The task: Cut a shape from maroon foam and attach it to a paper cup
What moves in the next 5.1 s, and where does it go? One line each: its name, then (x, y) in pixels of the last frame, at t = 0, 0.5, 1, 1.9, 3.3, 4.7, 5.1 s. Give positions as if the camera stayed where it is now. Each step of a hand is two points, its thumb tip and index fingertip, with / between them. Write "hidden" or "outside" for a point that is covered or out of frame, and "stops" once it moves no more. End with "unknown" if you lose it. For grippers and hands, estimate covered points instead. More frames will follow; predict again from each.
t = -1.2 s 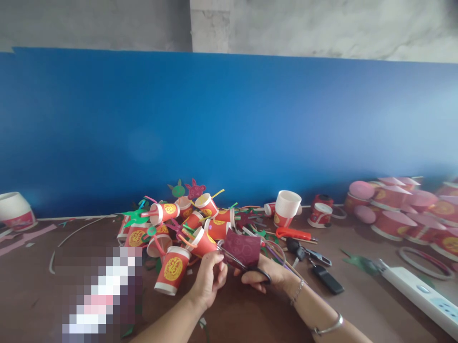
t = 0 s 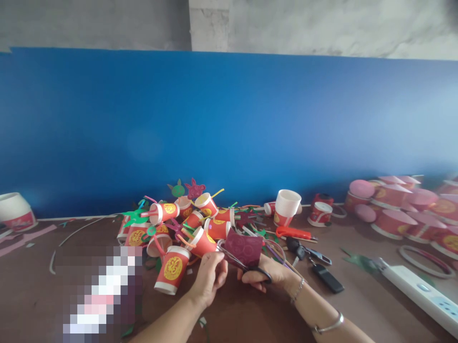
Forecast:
maroon foam sheet: (243, 249) (244, 249) (243, 247) (237, 247) (241, 249) (235, 248) (229, 251)
black-handled scissors: (245, 268) (247, 268) (247, 265) (264, 267) (244, 265) (247, 256) (238, 265)
left hand: (225, 253)/(224, 274) (227, 254)/(223, 275) (225, 248)/(227, 263) (224, 245)/(220, 261) (231, 255)/(228, 266) stops
right hand: (242, 282)/(239, 280) (245, 284)/(242, 280) (247, 281)/(243, 277) (264, 274)/(259, 287) (242, 278)/(240, 280) (237, 264)/(240, 263) (246, 274)/(234, 259)

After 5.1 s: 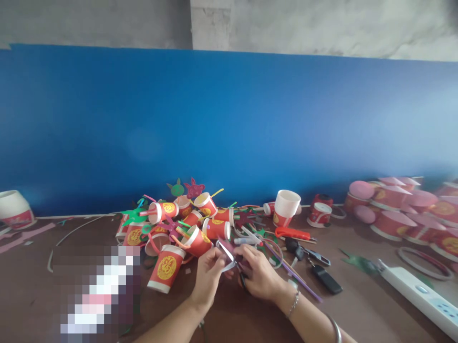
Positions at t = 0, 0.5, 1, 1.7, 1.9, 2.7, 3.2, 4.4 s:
maroon foam sheet: (228, 251) (243, 235) (230, 254) (209, 233) (205, 232) (200, 233) (220, 241) (226, 250)
black-handled scissors: (237, 265) (259, 245) (249, 258) (245, 254) (242, 258) (239, 263) (240, 259) (248, 265)
left hand: (228, 254)/(227, 266) (232, 262)/(224, 272) (220, 250)/(231, 264) (214, 242)/(222, 264) (211, 241)/(222, 260) (208, 241)/(217, 260) (228, 251)/(229, 266) (232, 255)/(222, 275)
right hand: (245, 274)/(232, 259) (253, 247)/(254, 237) (256, 266)/(241, 250) (234, 260)/(236, 261) (231, 266)/(234, 266) (230, 274)/(234, 277) (230, 270)/(235, 268) (237, 275)/(230, 261)

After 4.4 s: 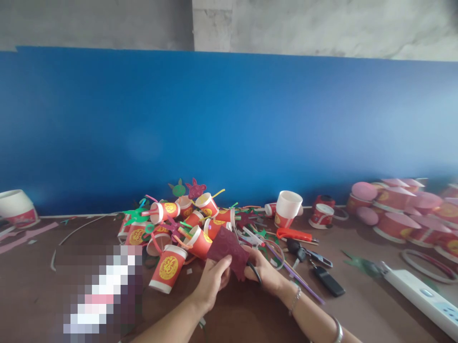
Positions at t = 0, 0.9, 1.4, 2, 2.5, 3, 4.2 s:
black-handled scissors: (250, 266) (251, 266) (250, 267) (251, 268) (250, 266) (250, 263) (248, 256)
right hand: (238, 276)/(231, 262) (237, 264)/(233, 268) (236, 266)/(230, 259) (234, 267)/(228, 253) (232, 265)/(229, 255) (233, 265)/(230, 255) (239, 266)/(233, 243)

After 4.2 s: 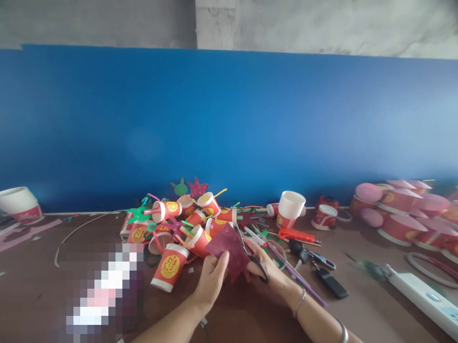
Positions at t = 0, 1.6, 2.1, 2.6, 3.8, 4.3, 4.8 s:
right hand: (241, 266)/(235, 243) (248, 272)/(234, 248) (248, 272)/(235, 248) (246, 269)/(236, 250) (240, 262)/(237, 254) stops

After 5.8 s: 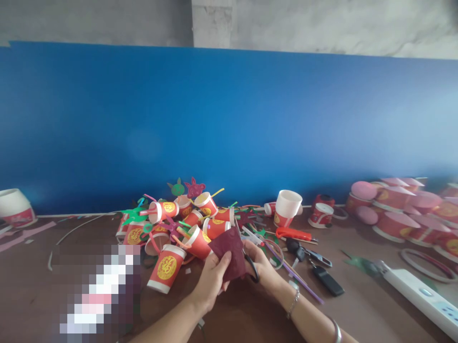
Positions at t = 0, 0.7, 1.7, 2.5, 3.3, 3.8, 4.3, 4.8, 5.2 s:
maroon foam sheet: (228, 252) (229, 253) (236, 243) (218, 236) (217, 235) (216, 236) (210, 238) (222, 234) (223, 235)
black-handled scissors: (245, 255) (246, 255) (262, 238) (238, 260) (238, 260) (237, 260) (249, 257) (245, 263) (243, 264)
left hand: (232, 251)/(231, 267) (231, 252)/(231, 270) (241, 262)/(238, 250) (220, 245)/(220, 263) (218, 245)/(218, 262) (225, 246)/(228, 254) (216, 247)/(224, 258) (219, 242)/(218, 253) (221, 243)/(220, 256)
right hand: (234, 262)/(232, 248) (235, 259)/(233, 244) (248, 240)/(253, 236) (228, 269)/(231, 269) (228, 265)/(236, 273) (228, 269)/(234, 274) (244, 265)/(242, 268) (241, 273)/(240, 277) (239, 277)/(238, 279)

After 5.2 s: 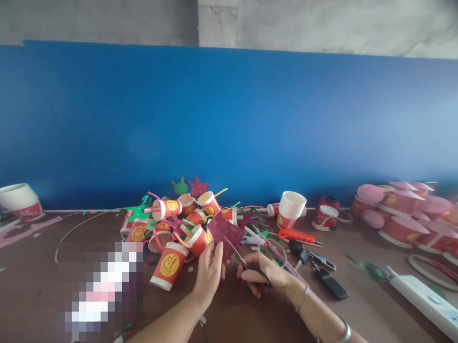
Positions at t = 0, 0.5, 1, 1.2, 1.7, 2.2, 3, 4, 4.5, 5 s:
maroon foam sheet: (225, 234) (225, 233) (228, 236) (231, 238) (233, 242) (233, 242) (233, 240) (236, 241) (238, 243) (239, 245)
left hand: (224, 242)/(222, 255) (223, 242)/(221, 256) (225, 244)/(227, 256) (228, 245)/(229, 256) (230, 247)/(231, 258) (230, 247)/(232, 260) (231, 247)/(232, 261) stops
right hand: (241, 277)/(240, 279) (238, 276)/(243, 279) (236, 275)/(241, 278) (236, 274)/(238, 278) (236, 274)/(238, 279) (236, 274)/(238, 278) (235, 273)/(237, 277) (236, 272)/(238, 278) (241, 273)/(250, 280) (244, 274)/(248, 275)

